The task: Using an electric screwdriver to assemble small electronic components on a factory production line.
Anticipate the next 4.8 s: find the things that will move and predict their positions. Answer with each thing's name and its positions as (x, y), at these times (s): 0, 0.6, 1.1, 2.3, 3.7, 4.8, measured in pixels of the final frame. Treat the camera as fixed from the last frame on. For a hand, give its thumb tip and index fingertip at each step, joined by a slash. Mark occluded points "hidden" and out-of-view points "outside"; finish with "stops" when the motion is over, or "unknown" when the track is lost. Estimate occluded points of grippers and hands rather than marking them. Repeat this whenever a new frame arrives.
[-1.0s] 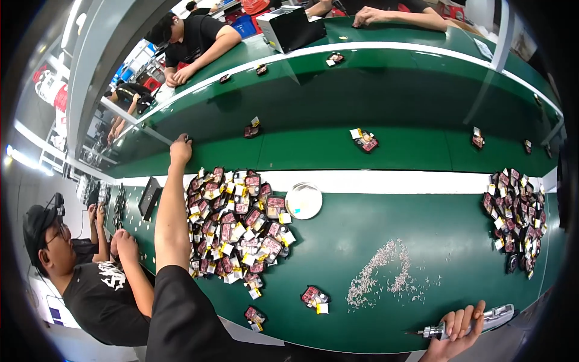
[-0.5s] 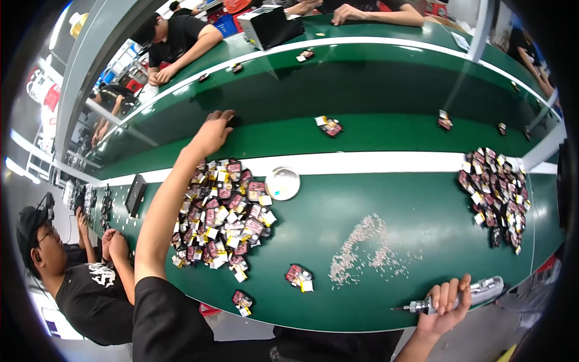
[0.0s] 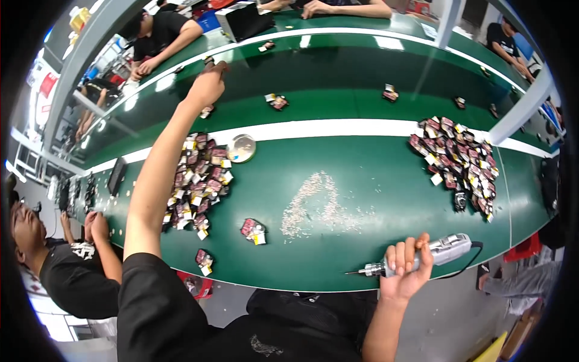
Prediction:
silver electric screwdriver: (421, 257) (417, 250) (421, 251) (418, 256) (402, 292) (392, 296)
black and pink electronic component: (277, 101) (277, 101) (277, 101) (236, 110) (342, 275) (346, 273)
black and pink electronic component: (207, 111) (190, 100) (456, 149) hidden hidden hidden
left hand: (218, 77)/(224, 69) (201, 102)/(203, 92) (454, 172)/(468, 155) (234, 116)/(240, 98) (319, 279)/(347, 266) (324, 285)/(342, 268)
right hand: (428, 243)/(422, 246) (416, 243)/(413, 247) (417, 242)/(413, 246) (425, 241)/(420, 245) (416, 282)/(408, 283) (395, 300)/(393, 296)

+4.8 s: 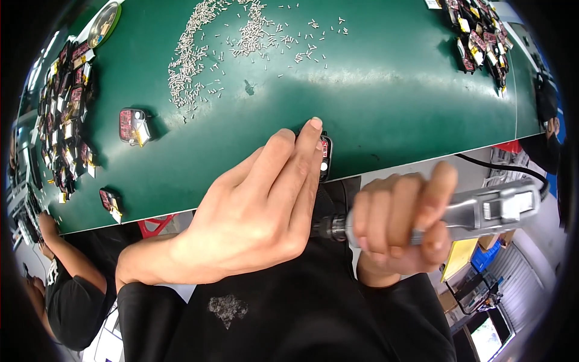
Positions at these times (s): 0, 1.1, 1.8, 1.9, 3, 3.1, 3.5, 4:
silver electric screwdriver: (430, 217) (427, 150) (436, 174) (434, 172) (436, 142) (433, 144) (427, 145) (431, 147)
left hand: (280, 181)/(305, 145) (279, 173)/(301, 146) (287, 180)/(305, 146) (287, 179)/(305, 145) (288, 181)/(309, 143) (288, 180)/(307, 144) (291, 180)/(308, 146) (294, 178)/(308, 142)
right hand: (442, 232)/(427, 213) (528, 166)/(488, 137) (523, 221)/(504, 186) (522, 218)/(502, 181) (526, 146)/(491, 123) (527, 151)/(491, 129) (524, 147)/(483, 132) (515, 148)/(451, 144)

